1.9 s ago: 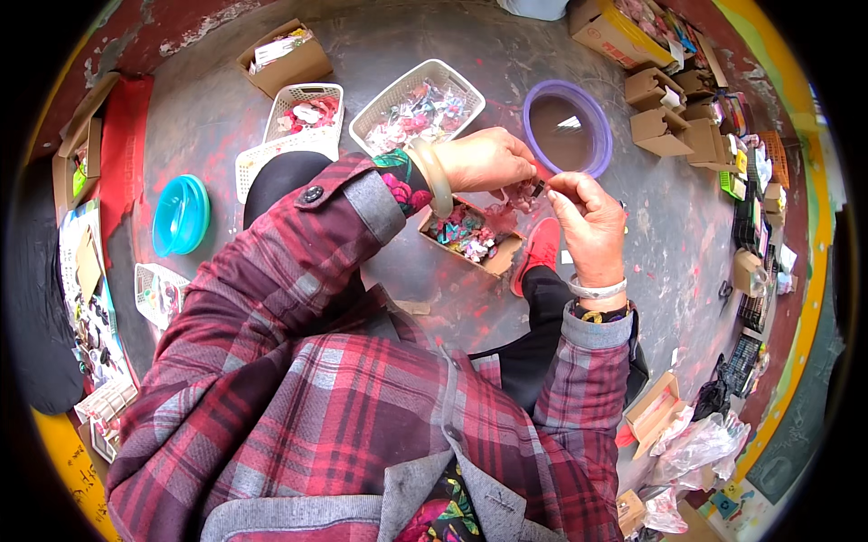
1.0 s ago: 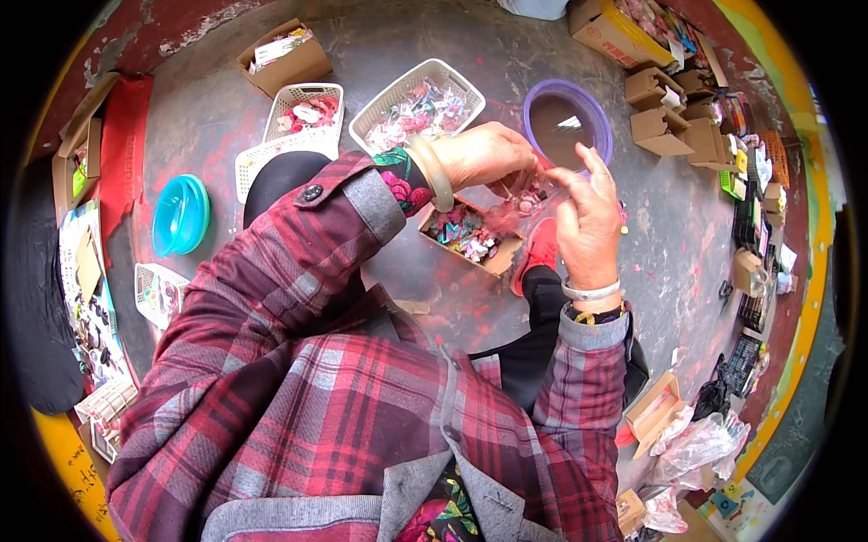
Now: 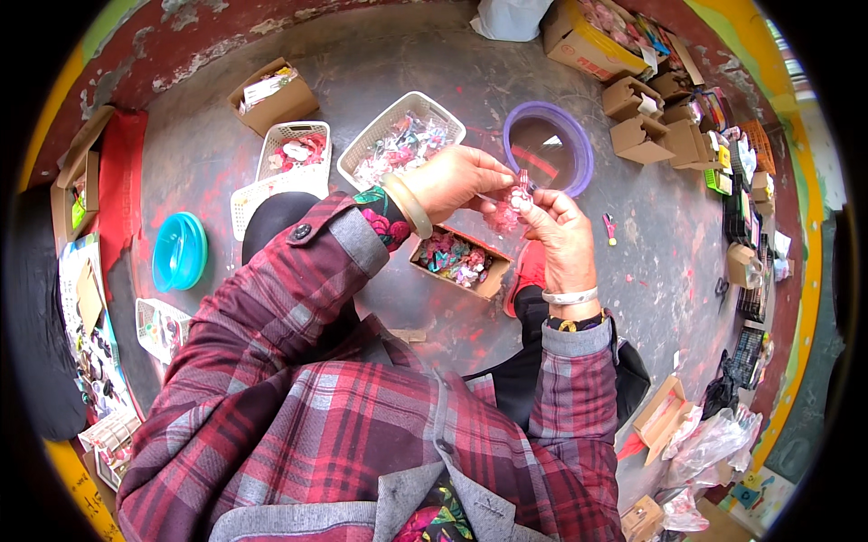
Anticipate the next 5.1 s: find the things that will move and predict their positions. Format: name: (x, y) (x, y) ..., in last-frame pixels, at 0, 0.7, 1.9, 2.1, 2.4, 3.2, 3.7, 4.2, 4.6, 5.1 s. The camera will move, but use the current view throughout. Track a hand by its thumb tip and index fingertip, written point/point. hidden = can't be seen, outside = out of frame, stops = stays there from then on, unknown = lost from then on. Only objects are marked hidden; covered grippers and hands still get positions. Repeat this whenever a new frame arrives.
pink hair clip: (518, 198) (517, 206) hidden hidden hidden (486, 194) (498, 180) (498, 185) (500, 191) (515, 204)
small clear plastic bag: (522, 187) (524, 193) (510, 212) (509, 214) (507, 220) (489, 190) (501, 178) (502, 178) (509, 180) (515, 203)
left hand: (512, 178)/(515, 184) (509, 175)/(514, 182) (518, 186)/(526, 195) (515, 200)/(519, 201) (514, 202)/(519, 200) (495, 167)/(501, 174) (493, 160)/(498, 164) (493, 159)/(499, 163) (498, 161)/(505, 164) (505, 169)/(517, 177)
right hand: (525, 203)/(529, 197) (544, 197)/(537, 195) (525, 191)/(525, 179) (522, 194)/(524, 190) (526, 195)/(529, 195) (594, 191)/(592, 189) (519, 240)/(519, 239) (509, 264)/(507, 261) (517, 277)/(519, 276) (531, 195)/(532, 184)

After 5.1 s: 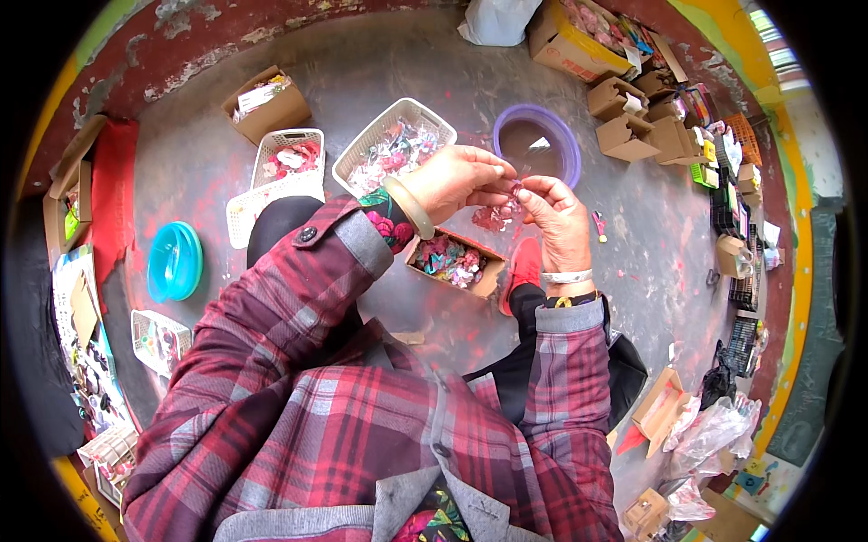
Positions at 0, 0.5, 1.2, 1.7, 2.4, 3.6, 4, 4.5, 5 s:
pink hair clip: (511, 201) (517, 204) (515, 209) (508, 208) (508, 216) (519, 172) (533, 200) (516, 196) (495, 150)
small clear plastic bag: (511, 199) (519, 199) (517, 201) (517, 201) (513, 208) (514, 160) (534, 193) (516, 187) (492, 150)
left hand: (501, 168)/(512, 175) (512, 172)/(522, 176) (518, 163)/(525, 163) (511, 162)/(517, 169) (515, 166)/(517, 178) (491, 147)/(502, 150) (476, 141)/(481, 144) (490, 189)/(500, 189) (461, 146)/(469, 144)
right hand: (526, 191)/(527, 181) (538, 190)/(536, 180) (544, 195)/(532, 187) (563, 187)/(558, 170) (536, 189)/(537, 190) (531, 182)/(526, 179) (555, 199)/(553, 193) (543, 188)/(534, 181) (556, 181)/(540, 178)

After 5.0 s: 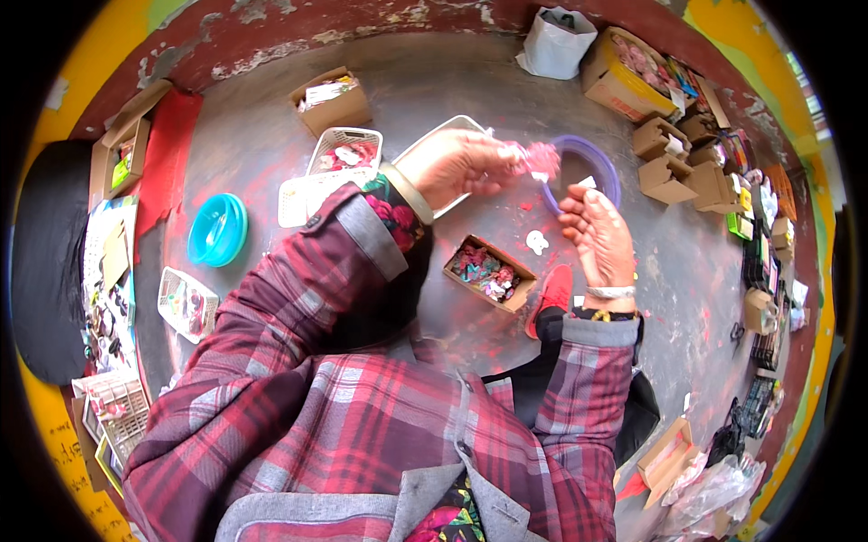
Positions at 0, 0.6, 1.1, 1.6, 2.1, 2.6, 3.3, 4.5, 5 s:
pink hair clip: (537, 160) (413, 185) hidden hidden hidden hidden hidden hidden hidden
small clear plastic bag: (534, 160) (413, 185) hidden hidden hidden hidden hidden hidden hidden
small clear plastic bag: hidden hidden hidden hidden hidden hidden hidden (566, 200) (558, 216)
left hand: (508, 152)/(515, 154) (394, 179)/(397, 179) (413, 194)/(418, 197) (326, 225)/(330, 230) (336, 208)/(335, 202) (340, 212)/(339, 206) (335, 197)/(335, 196) (547, 162)/(546, 182) (549, 202)/(553, 208)
right hand: (589, 196)/(575, 193) (583, 229)/(572, 230) (575, 233)/(566, 235) (556, 227)/(547, 230) (544, 223)/(537, 227) (537, 222)/(530, 225) (533, 225)/(527, 229) (594, 215)/(584, 212) (589, 216)/(580, 216)

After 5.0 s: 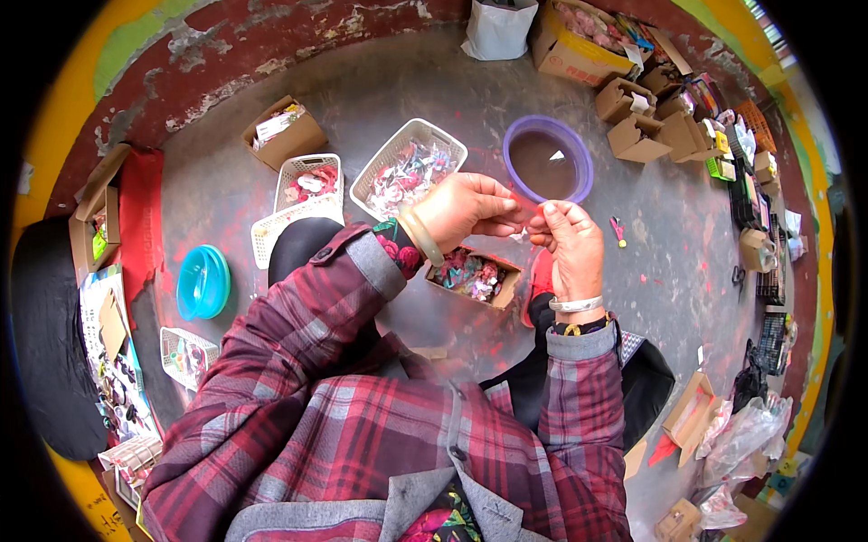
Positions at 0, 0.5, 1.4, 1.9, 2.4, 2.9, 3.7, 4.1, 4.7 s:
small clear plastic bag: (521, 211) (520, 197) (524, 205) (532, 209) (531, 221) (533, 218) (515, 218) (499, 194) (484, 189)
left hand: (509, 199)/(515, 204) (494, 182)/(500, 187) (504, 191)/(510, 195) (522, 200)/(529, 203) (530, 216)/(537, 219) (531, 220)/(532, 221) (510, 217)/(513, 211) (486, 192)/(484, 188) (481, 194)/(477, 190)
right hand: (554, 205)/(545, 206) (578, 201)/(572, 194) (698, 257)/(689, 254) (545, 220)/(549, 210) (538, 223)/(540, 217) (544, 224)/(544, 221) (519, 223)/(521, 218) (519, 196)/(515, 199) (473, 278)/(467, 265)

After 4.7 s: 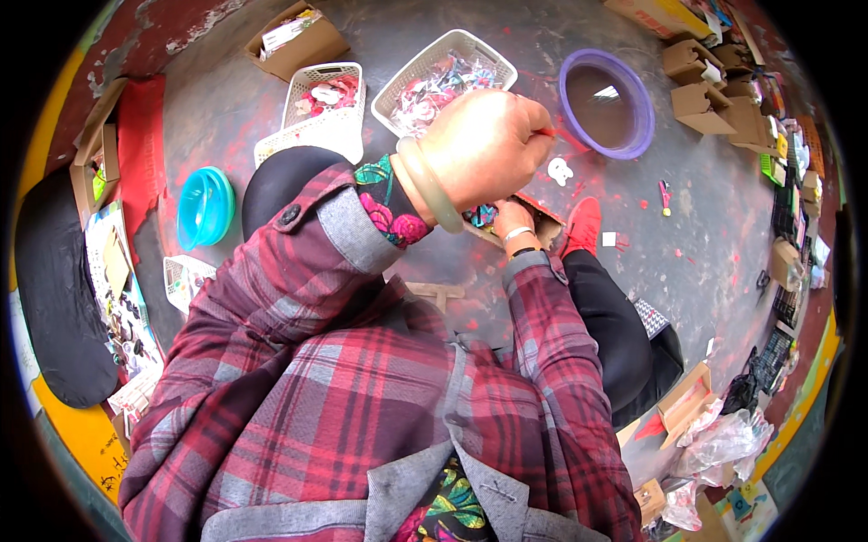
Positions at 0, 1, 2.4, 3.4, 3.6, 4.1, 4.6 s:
small clear plastic bag: (551, 135) (555, 138) (570, 180) (563, 195) (565, 204) (571, 190) (568, 202)
teal hair clip: hidden (595, 196) (591, 188) (578, 202) (576, 207) (585, 191) (569, 204)
left hand: (546, 142)/(540, 135) (545, 139)/(536, 141) (572, 160)/(566, 167) (575, 182)/(570, 184) (577, 189)/(567, 188) (588, 169)/(580, 173) (586, 178)/(581, 178)
right hand: (503, 215)/(498, 199) (619, 193)/(608, 187) (610, 201)/(613, 190) (596, 208)/(599, 201) (592, 212)/(598, 208) (602, 196)/(606, 179) (594, 198)/(595, 186)

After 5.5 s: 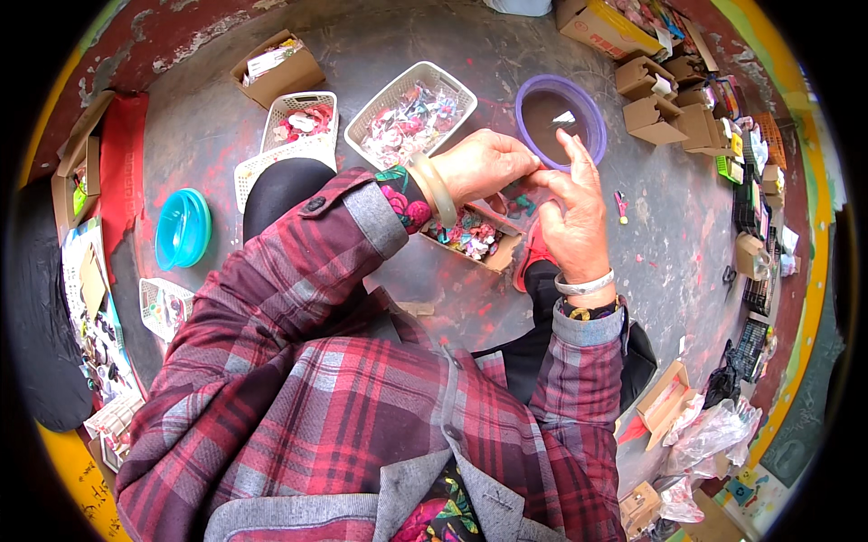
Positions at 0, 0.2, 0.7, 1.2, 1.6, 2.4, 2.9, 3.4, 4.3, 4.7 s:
small clear plastic bag: (517, 202) (521, 199) (516, 170) (531, 163) (536, 156) (545, 164) (542, 166) (527, 187) (522, 188) (495, 147)
teal hair clip: (521, 205) (514, 214) (515, 189) (528, 181) (532, 176) (533, 180) (532, 188) (520, 206) (518, 195) (488, 159)
thin red backing strip: hidden hidden hidden hidden hidden hidden hidden hidden (560, 175) (574, 185)
left hand: (539, 160)/(538, 175) (539, 161)/(538, 176) (515, 129)/(527, 142) (544, 150)/(545, 151) (528, 149)/(533, 151) (529, 149)/(536, 158) (528, 138)/(539, 150) (538, 157)/(544, 165) (532, 170)/(536, 174) (504, 125)/(508, 127)
right hand: (557, 202)/(533, 179) (552, 205)/(527, 186) (529, 179)/(528, 184) (554, 170)/(543, 173) (557, 169)/(552, 167) (563, 167)/(553, 164) (571, 164)/(552, 170) (556, 171)/(557, 160) (572, 174)/(573, 171) (588, 183)/(588, 183)

